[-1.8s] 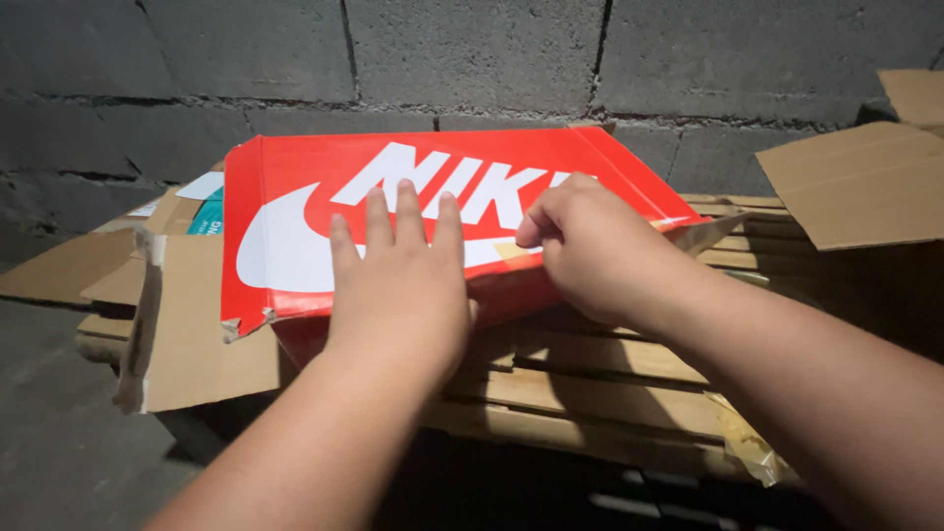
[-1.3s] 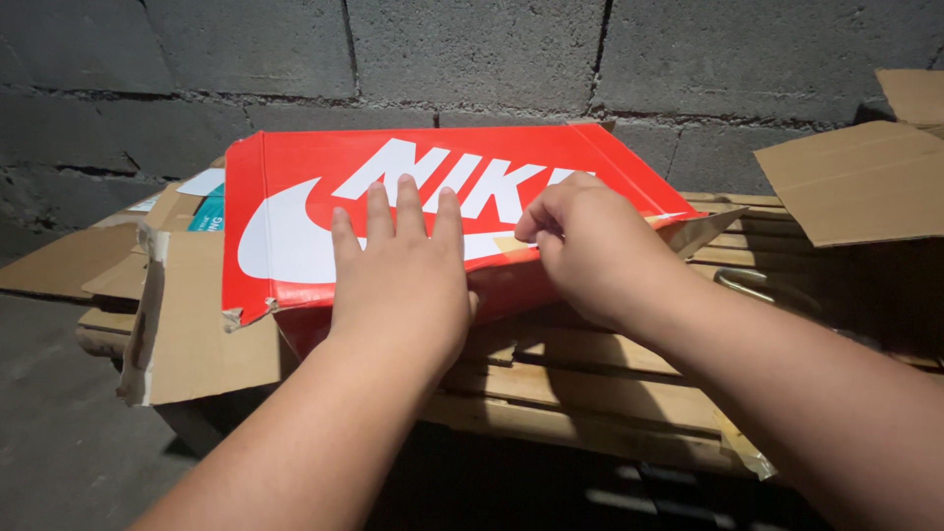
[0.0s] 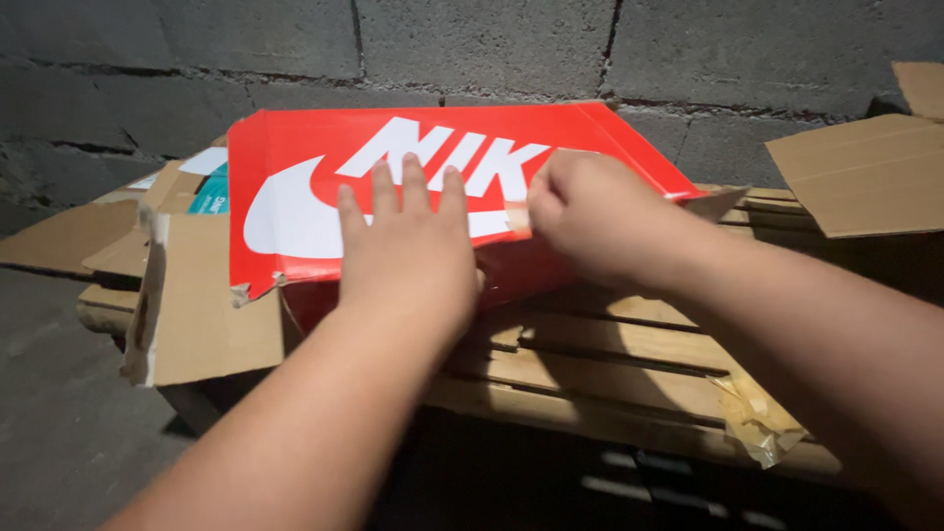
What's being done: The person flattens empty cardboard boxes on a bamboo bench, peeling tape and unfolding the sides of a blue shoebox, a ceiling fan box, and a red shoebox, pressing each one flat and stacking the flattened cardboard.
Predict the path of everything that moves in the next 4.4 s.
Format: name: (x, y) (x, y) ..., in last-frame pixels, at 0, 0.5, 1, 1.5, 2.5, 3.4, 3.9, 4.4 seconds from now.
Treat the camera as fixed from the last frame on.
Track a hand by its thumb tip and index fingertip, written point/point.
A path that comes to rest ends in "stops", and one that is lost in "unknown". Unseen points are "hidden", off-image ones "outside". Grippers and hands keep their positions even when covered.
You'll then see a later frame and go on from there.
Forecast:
red Nike shoebox: (443, 211) (446, 206) (459, 204) (465, 200) (462, 204) (483, 222) (489, 211) (481, 208)
small piece of tan tape: (516, 218) (518, 222) (534, 225) (540, 235) (552, 258) (766, 327) (799, 380) hidden
left hand: (476, 279)/(449, 164) (490, 273)/(456, 163) (491, 226)/(487, 210) (493, 227)/(485, 211) (493, 226)/(482, 212) (597, 249)/(587, 218) (595, 242)/(588, 222) (557, 228)/(565, 213)
right hand: (535, 195)/(546, 207) (532, 226)/(524, 216) (556, 232)/(540, 226) (567, 257)/(543, 247) (575, 284)/(566, 283) (764, 308)/(747, 300) (780, 392)/(778, 374) (764, 375)/(768, 307)

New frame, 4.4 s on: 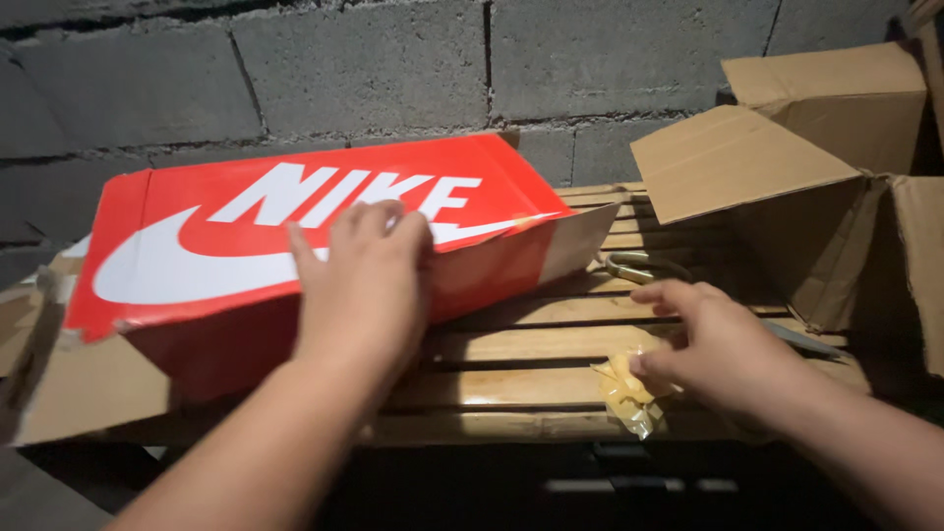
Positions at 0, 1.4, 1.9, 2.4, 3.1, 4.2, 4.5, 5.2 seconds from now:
red Nike shoebox: (333, 260) (273, 255) stops
thin strip of translucent tan tape: (528, 220) (528, 220) (528, 220) (528, 220) (528, 220) (467, 250) (471, 238) (451, 243)
left hand: (410, 264)/(416, 250) (445, 286)/(421, 232) (442, 286)/(415, 233) (440, 287)/(413, 233) (439, 288)/(411, 237) (443, 285)/(412, 236) (443, 284)/(421, 246) (442, 258)/(431, 255)
right hand: (631, 362)/(633, 299) (500, 265)/(497, 244) (500, 271)/(503, 245) (492, 270)/(492, 255) (490, 271)/(492, 255) (474, 242)/(495, 239) (493, 234)/(506, 236) (479, 249)/(482, 237)

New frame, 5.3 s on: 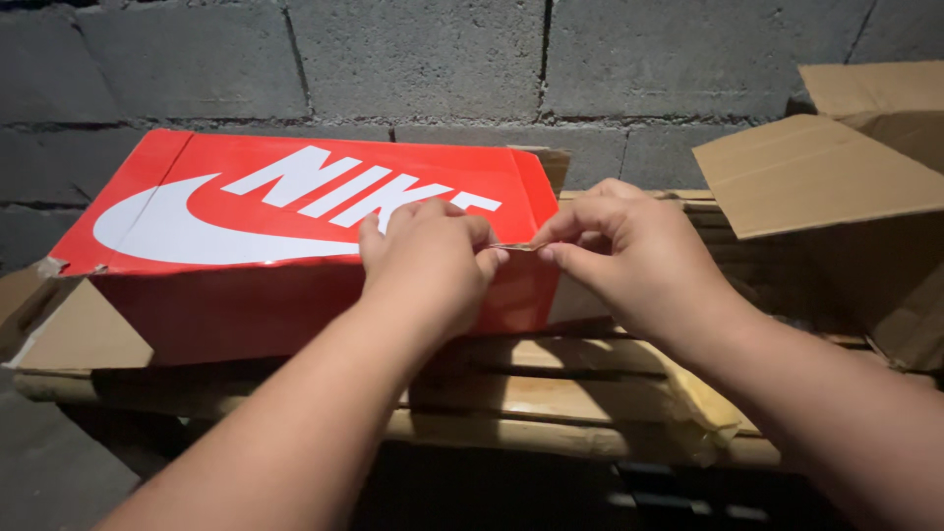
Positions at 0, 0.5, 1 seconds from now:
thin strip of translucent tan tape: (522, 246) (543, 244) (541, 249)
left hand: (503, 257)/(487, 254) (514, 242)/(516, 249) (513, 246)/(515, 251)
right hand: (546, 257)/(542, 245) (564, 251)/(554, 248) (573, 256)/(557, 253)

